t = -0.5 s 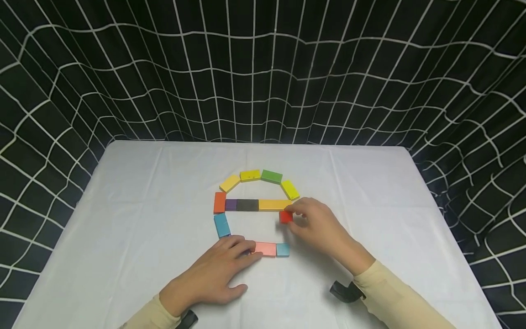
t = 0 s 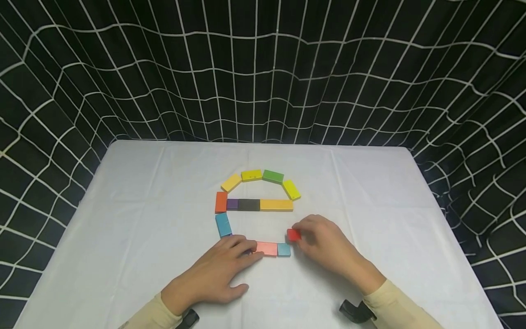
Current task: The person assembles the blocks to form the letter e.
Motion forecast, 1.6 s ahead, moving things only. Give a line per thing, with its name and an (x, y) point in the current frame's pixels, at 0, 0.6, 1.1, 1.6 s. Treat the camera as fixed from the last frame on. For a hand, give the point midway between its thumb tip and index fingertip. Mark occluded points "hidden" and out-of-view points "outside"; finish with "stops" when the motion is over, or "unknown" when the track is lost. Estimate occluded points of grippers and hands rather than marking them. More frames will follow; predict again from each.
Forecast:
small red square block: (294, 235) (297, 247) stops
right hand: (304, 228) (305, 239) stops

